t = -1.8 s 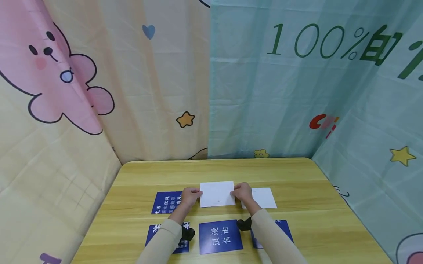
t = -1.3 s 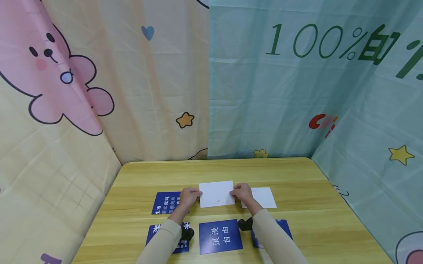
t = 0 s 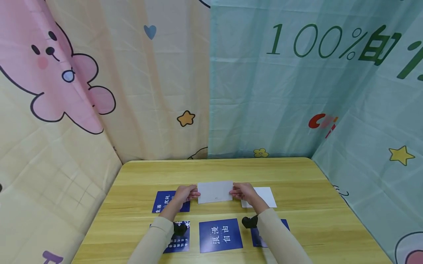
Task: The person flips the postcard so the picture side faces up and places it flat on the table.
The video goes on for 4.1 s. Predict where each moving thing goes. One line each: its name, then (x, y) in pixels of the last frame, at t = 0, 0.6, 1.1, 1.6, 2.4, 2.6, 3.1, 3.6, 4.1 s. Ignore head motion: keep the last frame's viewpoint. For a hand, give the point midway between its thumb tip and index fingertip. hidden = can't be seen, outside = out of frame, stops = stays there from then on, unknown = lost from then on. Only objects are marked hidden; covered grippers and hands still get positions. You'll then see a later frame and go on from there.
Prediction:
left hand: (195, 189) (196, 191) (196, 193) (196, 195) (198, 200) (198, 201) (197, 202) stops
right hand: (231, 187) (232, 187) (232, 190) (231, 194) (230, 198) stops

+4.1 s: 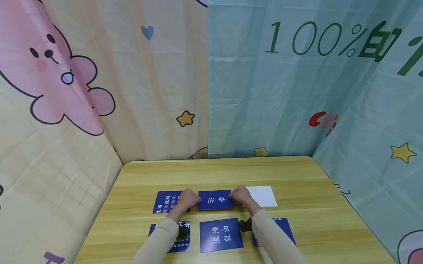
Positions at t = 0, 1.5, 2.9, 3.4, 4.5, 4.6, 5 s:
left hand: (197, 204) (196, 204) (197, 203) (199, 202) (235, 192) (236, 192) (241, 193)
right hand: (229, 199) (230, 200) (230, 201) (230, 201) (262, 190) (267, 189) (277, 193)

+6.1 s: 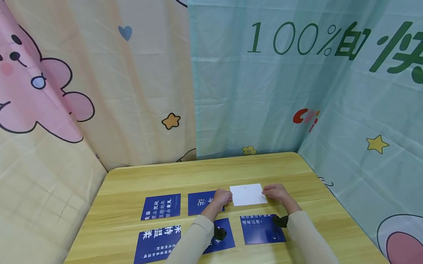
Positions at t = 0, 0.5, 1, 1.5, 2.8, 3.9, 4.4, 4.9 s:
right hand: (263, 192) (263, 192) (262, 192) (262, 189) (264, 187) (267, 183) (268, 184) (269, 186)

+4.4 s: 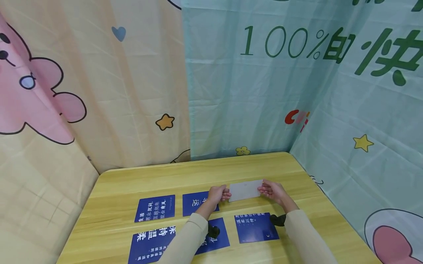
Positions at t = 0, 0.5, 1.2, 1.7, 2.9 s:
right hand: (261, 183) (262, 185) (261, 191) (260, 193) (261, 195)

